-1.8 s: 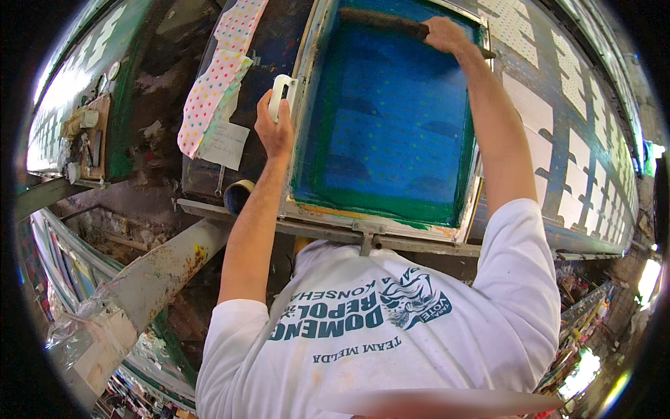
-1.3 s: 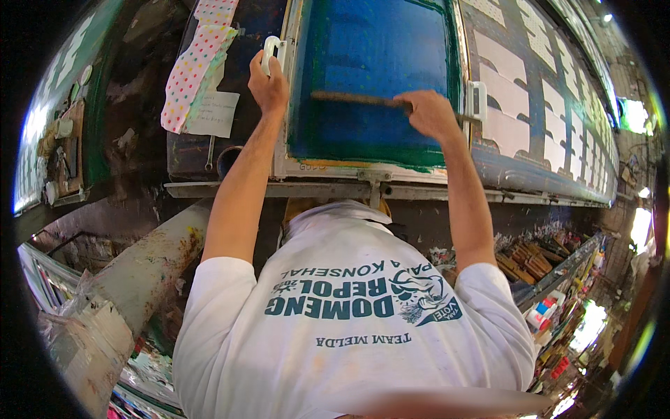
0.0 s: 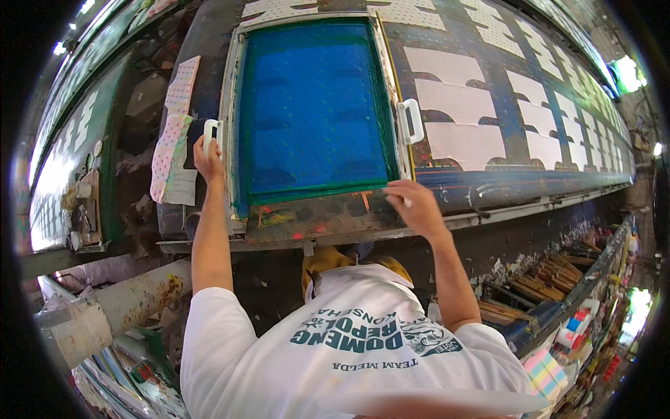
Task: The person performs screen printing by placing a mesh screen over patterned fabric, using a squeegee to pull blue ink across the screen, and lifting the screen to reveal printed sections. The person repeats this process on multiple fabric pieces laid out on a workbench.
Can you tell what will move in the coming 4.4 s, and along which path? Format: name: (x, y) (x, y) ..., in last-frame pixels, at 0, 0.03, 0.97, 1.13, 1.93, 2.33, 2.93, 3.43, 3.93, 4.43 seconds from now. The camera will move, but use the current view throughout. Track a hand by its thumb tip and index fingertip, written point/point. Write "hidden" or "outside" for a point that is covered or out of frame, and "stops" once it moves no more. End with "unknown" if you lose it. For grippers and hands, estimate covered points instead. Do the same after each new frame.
blue mesh printing screen with white handles: (313, 111) (313, 113) (320, 100) (324, 100) (444, 97) (450, 99) (456, 107) stops
paint-stained wooden squeegee: (322, 217) (324, 217) (324, 215) (323, 218) (450, 199) (459, 204) (460, 203) (462, 197) (469, 187) (478, 181)
left hand: (212, 138)/(207, 135) (211, 139)/(206, 135) (204, 143)/(201, 133) (201, 138)/(198, 129) (331, 107)/(325, 94) (351, 118)/(340, 106) (369, 117)/(352, 107) (378, 116)/(359, 104) (383, 114)/(367, 102) (381, 114)/(367, 102)
right hand: (388, 203)/(385, 190) (398, 193)/(396, 183) (421, 135)/(417, 122) (425, 135)/(419, 124) (518, 138)/(512, 131) (523, 141)/(518, 133) (526, 140)/(520, 134) (532, 151)/(531, 145) (501, 198)/(489, 185) (501, 186)/(488, 175)

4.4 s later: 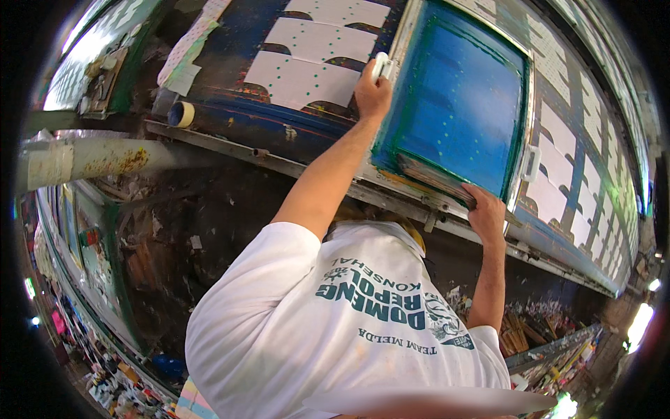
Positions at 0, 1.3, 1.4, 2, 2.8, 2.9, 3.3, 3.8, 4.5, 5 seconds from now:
blue mesh printing screen with white handles: (465, 103) (453, 118) (453, 118) (458, 109) (461, 109) (460, 106) (449, 107) (465, 111) (483, 114) (541, 157)
paint-stained wooden squeegee: (456, 189) (480, 32) (478, 29) (469, 98) (446, 185) (443, 192) (437, 200) (437, 200) (451, 199) (517, 227)
left hand: (381, 77)/(372, 62) (372, 79)/(358, 70) (372, 79)/(358, 71) (376, 76)/(367, 70) (373, 72)/(363, 67) (372, 72)/(360, 67) (362, 69)/(351, 68) (357, 68)/(349, 69) (370, 53)/(363, 55) (480, 102)/(469, 95)
right hand: (475, 203)/(465, 184) (486, 36)/(483, 31) (486, 34)/(482, 28) (480, 104)/(473, 97) (460, 195)/(452, 177) (456, 203)/(449, 182) (462, 221)/(466, 199) (526, 176)/(526, 167) (539, 179)/(537, 168) (569, 207)/(569, 198)

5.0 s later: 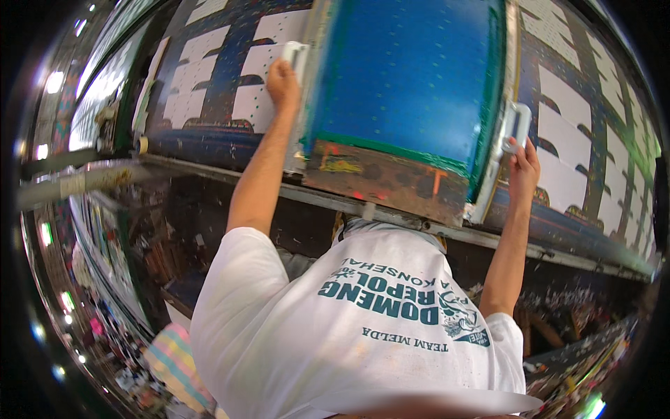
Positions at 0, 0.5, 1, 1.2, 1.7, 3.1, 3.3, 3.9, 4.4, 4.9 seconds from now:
blue mesh printing screen with white handles: (410, 80) (447, 87) (446, 89) (441, 93) (443, 99) (444, 108) (444, 105) (439, 110) (433, 119) (440, 107)
paint-stained wooden squeegee: (385, 182) (425, 193) (424, 191) (424, 189) (426, 192) (433, 185) (438, 181) (447, 136) (470, 69) (483, 22)
left hand: (284, 61)/(283, 60) (327, 74)/(319, 69) (333, 75)/(324, 70) (337, 78)/(327, 73) (338, 80)/(327, 75) (341, 80)/(331, 76) (344, 80)/(334, 75) (342, 81)/(333, 78) (333, 86)/(325, 85) (332, 89)/(323, 88)
right hand: (519, 145)/(521, 133) (546, 160)/(546, 147) (544, 158)/(543, 147) (542, 157)/(540, 146) (540, 159)/(538, 149) (451, 201)/(442, 176) (453, 195)/(444, 171) (460, 144)/(450, 126) (460, 27)/(462, 26) (462, 8)/(462, 7)

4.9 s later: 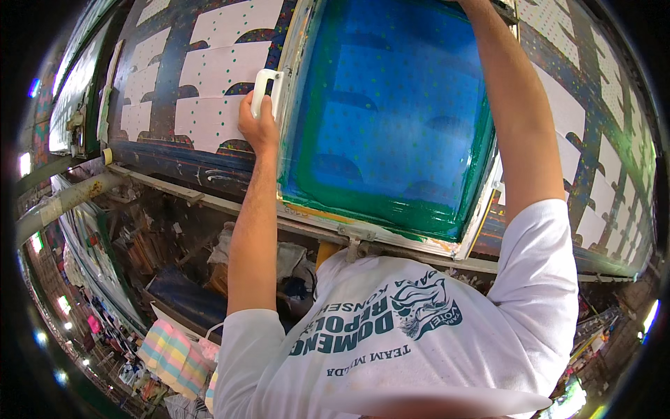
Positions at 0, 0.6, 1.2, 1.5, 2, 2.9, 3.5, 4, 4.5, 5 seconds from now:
blue mesh printing screen with white handles: (396, 107) (398, 100) (403, 95) (403, 88) (400, 87) (411, 92) (517, 127) (542, 157) (543, 164) (536, 165)
paint-stained wooden squeegee: (461, 3) (404, 109) (384, 197) (376, 221) (373, 227) (374, 227) (477, 242) (503, 251) (507, 250) (499, 244)
left hand: (266, 98)/(258, 94) (269, 87)/(266, 84) (269, 84)/(271, 81) (272, 84)/(266, 80) (266, 87)/(260, 85) (252, 87)/(256, 86) (370, 77)/(367, 72) (445, 125)/(433, 113) (464, 132)/(449, 119) (464, 131)/(449, 119)
right hand: outside (419, 115)/(414, 108) (401, 211)/(393, 196) (394, 236)/(386, 213) (478, 213)/(489, 194) (512, 181)/(512, 164) (569, 202)/(571, 188) (579, 210)/(577, 200) (581, 212)/(580, 203) (519, 276)/(521, 256)

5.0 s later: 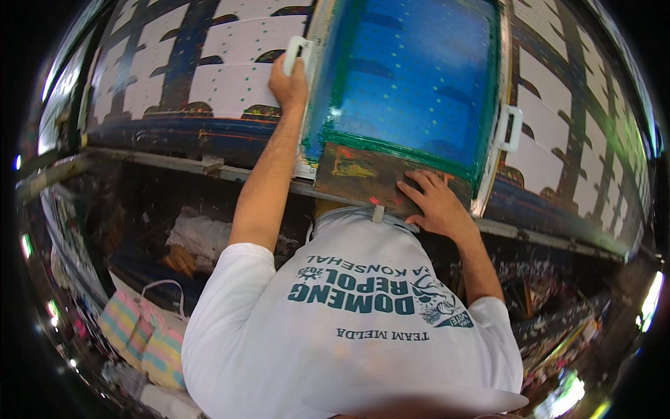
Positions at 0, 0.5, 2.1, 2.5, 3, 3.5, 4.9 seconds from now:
blue mesh printing screen with white handles: (412, 82) (410, 83) (407, 83) (406, 81) (414, 74) (413, 64) (405, 67)
paint-stained wooden squeegee: (392, 182) (409, 156) outside outside (418, 68) (403, 152) (396, 172)
left hand: (299, 59)/(288, 54) (300, 57)/(292, 53) (290, 69)/(281, 65) (292, 65)/(282, 61) (285, 57)/(292, 62) (285, 53)/(298, 60) (291, 51)/(300, 52)
right hand: (414, 215)/(405, 185) (425, 166)/(416, 151) outside outside (432, 73)/(422, 64) (418, 167)/(406, 145) (412, 198)/(404, 171)

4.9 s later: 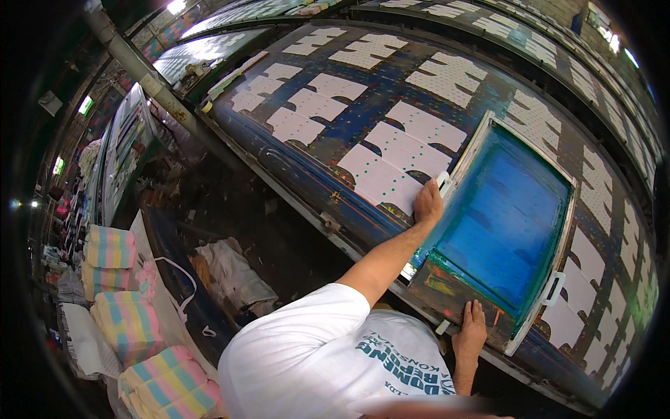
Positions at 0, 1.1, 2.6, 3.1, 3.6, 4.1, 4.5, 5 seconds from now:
blue mesh printing screen with white handles: (500, 226) (501, 230) (547, 242) (580, 286) (577, 289) (562, 290) (570, 293) (573, 298)
paint-stained wooden squeegee: (461, 305) (451, 301) (496, 318) (538, 357) (535, 360) (535, 357) (535, 357) (547, 351)
left hand: (434, 180)/(435, 184) (423, 174)/(421, 183) (458, 173)/(453, 166) (525, 246)/(522, 235) (522, 256)/(518, 243) (526, 261)/(521, 249) (534, 264)/(527, 254) (539, 265)/(533, 255)
right hand: (466, 328)/(470, 304) (533, 351)/(537, 344) (576, 320)/(578, 302) (591, 345)/(592, 333) (591, 345)/(591, 334) (585, 349)/(589, 344) (543, 381)/(549, 367) (555, 363)/(558, 348)

